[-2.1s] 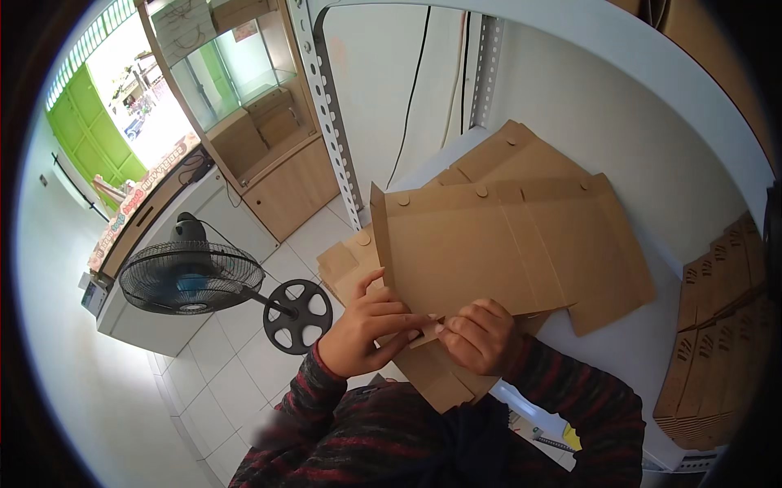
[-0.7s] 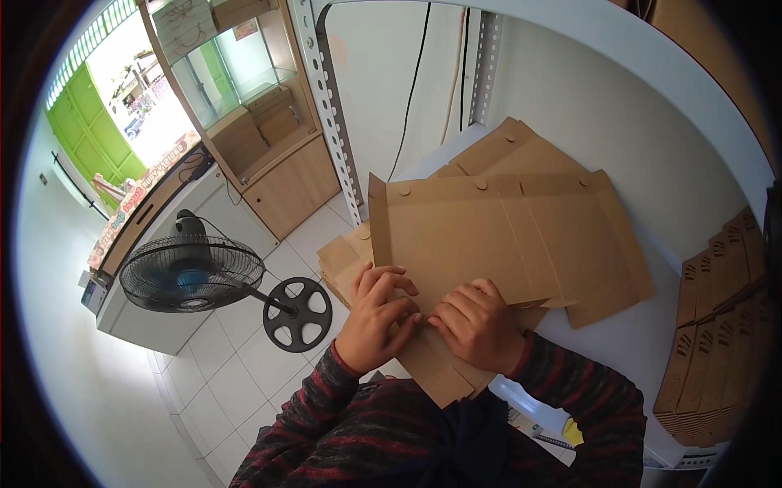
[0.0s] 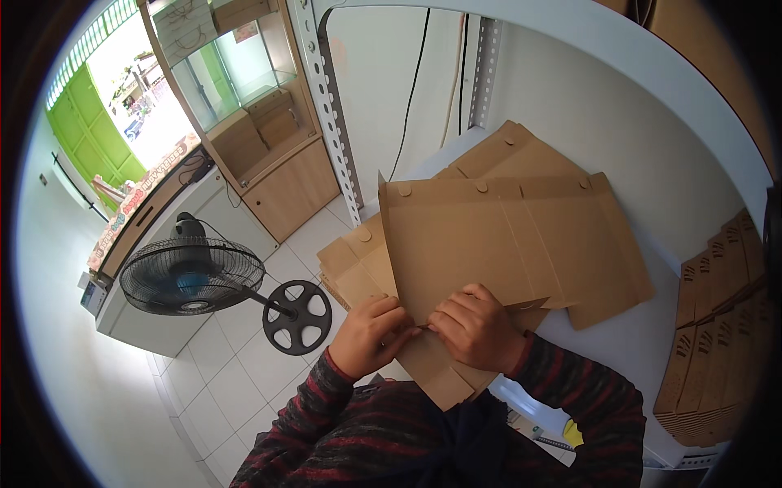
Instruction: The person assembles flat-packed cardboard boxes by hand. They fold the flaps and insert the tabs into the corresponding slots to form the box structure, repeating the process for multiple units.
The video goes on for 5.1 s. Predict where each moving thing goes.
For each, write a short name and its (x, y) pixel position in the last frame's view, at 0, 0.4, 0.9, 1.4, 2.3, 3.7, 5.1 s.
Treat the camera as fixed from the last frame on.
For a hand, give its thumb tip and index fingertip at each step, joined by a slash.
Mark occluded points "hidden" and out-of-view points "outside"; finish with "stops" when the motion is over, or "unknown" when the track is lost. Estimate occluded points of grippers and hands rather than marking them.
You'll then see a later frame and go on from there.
brown cardboard box: (496, 248) (499, 247) (498, 246) (499, 247) (496, 249) (519, 267) (494, 244)
left hand: (415, 332)/(404, 325) (416, 332)/(409, 324) (421, 332)/(411, 324) (418, 333)/(411, 326) (420, 339)/(417, 311) (464, 340)/(491, 313) (482, 315)/(498, 311)
right hand: (436, 328)/(439, 323) (433, 328)/(443, 322) (433, 326)/(440, 321) (434, 327)/(439, 321) (445, 328)/(438, 309) (539, 381)/(559, 348) (506, 327)/(515, 310)

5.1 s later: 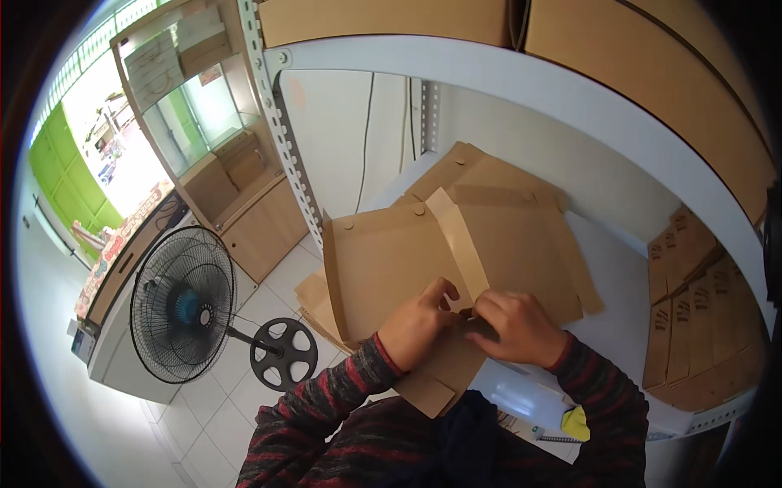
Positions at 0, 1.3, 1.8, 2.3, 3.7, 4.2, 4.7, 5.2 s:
right hand: (473, 332)/(479, 316) (481, 339)/(479, 332) (477, 340)/(479, 340) (478, 339)/(478, 342) (477, 324)/(478, 311) (482, 324)/(483, 320) (485, 318)/(482, 314) (472, 323)/(471, 310)

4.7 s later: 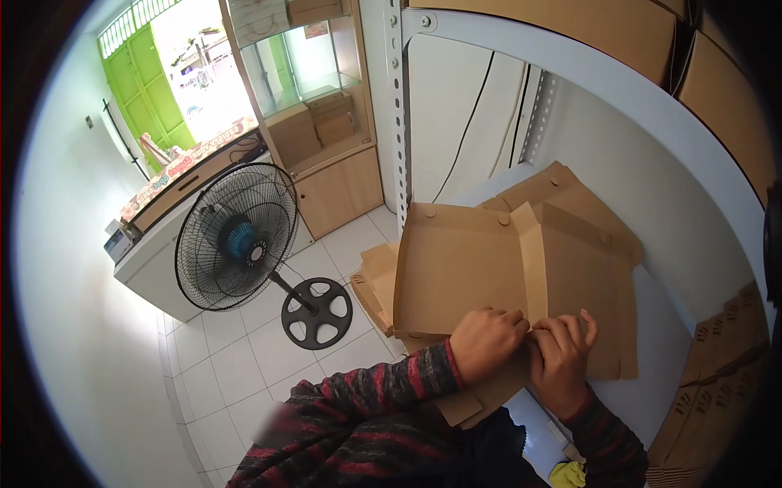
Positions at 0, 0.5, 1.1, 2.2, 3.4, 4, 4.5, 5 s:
brown cardboard box: (520, 278) (519, 270) (526, 282) (539, 278) (522, 295) (531, 290) (452, 250) (454, 254)
left hand: (509, 340)/(511, 333) (503, 335)/(503, 328) (405, 278)/(407, 250) (428, 332)/(407, 246) (468, 227)/(454, 223) (450, 281)/(443, 240) (380, 293)/(355, 257) (506, 378)/(530, 358)
right hand: (534, 341)/(533, 337) (520, 342)/(524, 329) (559, 382)/(583, 340) (615, 350)/(633, 332) (530, 452)/(542, 426) (638, 390)/(640, 377) (578, 280)/(574, 266) (578, 362)/(568, 341)

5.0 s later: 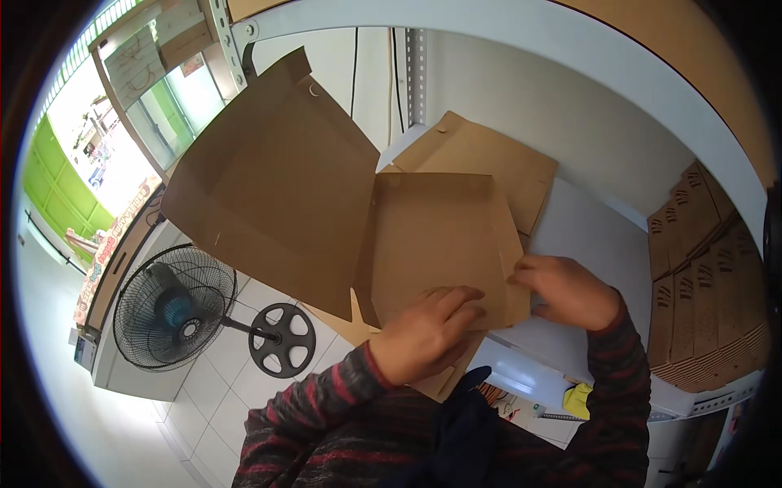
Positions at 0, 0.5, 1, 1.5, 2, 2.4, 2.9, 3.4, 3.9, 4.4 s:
left hand: (464, 340)/(480, 313) (478, 285)/(487, 271) (467, 285)/(480, 275) (467, 278)/(481, 269) (472, 282)/(481, 277) (472, 284)/(481, 276) (474, 290)/(485, 279) (479, 287)/(490, 278) (473, 287)/(486, 273) (476, 295)/(476, 279)
right hand: (535, 299)/(517, 282) (507, 291)/(514, 270) (498, 325)/(499, 315) (498, 312)/(501, 310) (497, 300)/(500, 302) (497, 298)/(498, 299) (498, 298)/(499, 295) (501, 296)/(506, 303) (497, 292)/(495, 285) (499, 290)/(498, 276)

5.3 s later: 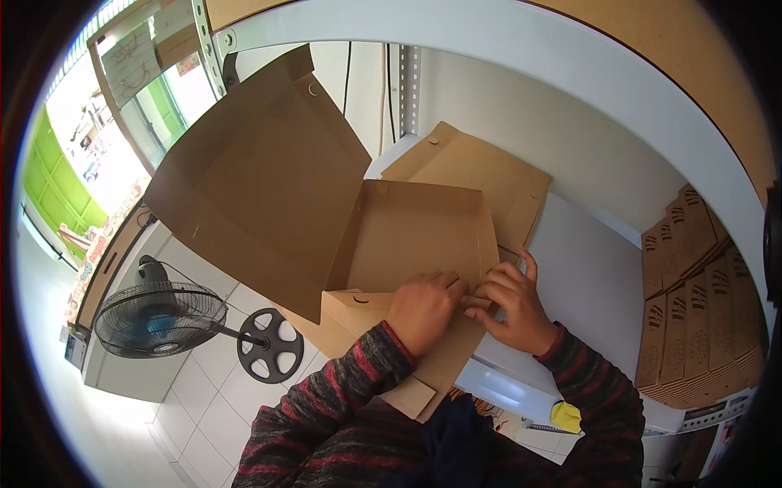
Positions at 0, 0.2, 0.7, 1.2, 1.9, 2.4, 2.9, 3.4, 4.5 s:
brown cardboard box: (348, 239) (350, 238) (360, 235) (361, 234) (389, 230) (393, 230) (394, 234) (390, 239) (392, 241)
left hand: (455, 303)/(455, 297) (456, 304)/(457, 297) (362, 289)/(369, 277) (366, 293)/(365, 297) (383, 289)/(387, 284) (385, 295)/(388, 291) (395, 305)/(392, 303) (275, 271)/(276, 269) (253, 300)/(245, 303)
right hand: (471, 303)/(479, 305) (472, 307)/(478, 310) (488, 296)/(498, 292) (402, 314)/(398, 305) (415, 325)/(414, 325) (418, 320)/(415, 317) (414, 312)/(415, 303) (410, 307)/(409, 297) (411, 303)/(423, 302)

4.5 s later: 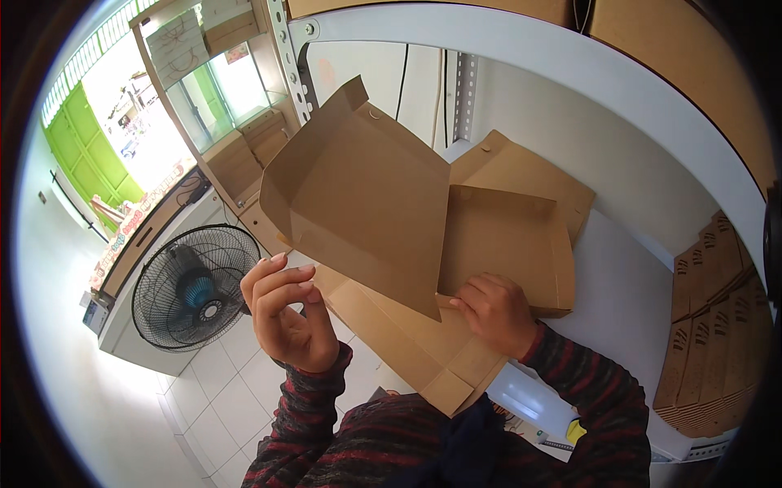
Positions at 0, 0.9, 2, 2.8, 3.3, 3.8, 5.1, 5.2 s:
brown cardboard box: (445, 242) (468, 238) (492, 234) stops
left hand: (310, 284)/(303, 285) (310, 269)/(249, 232) (410, 314)/(401, 311) (434, 322)/(436, 313) (438, 335)/(445, 316) (429, 325)/(435, 316) (441, 323)/(438, 315) (441, 324)/(440, 316)
right hand: (456, 303)/(468, 303) (512, 295)/(514, 297) (459, 334)/(460, 331) (462, 335)/(465, 337) (462, 330)/(460, 328) (462, 316)/(459, 297) (458, 315)/(459, 310) (458, 318)/(459, 313)

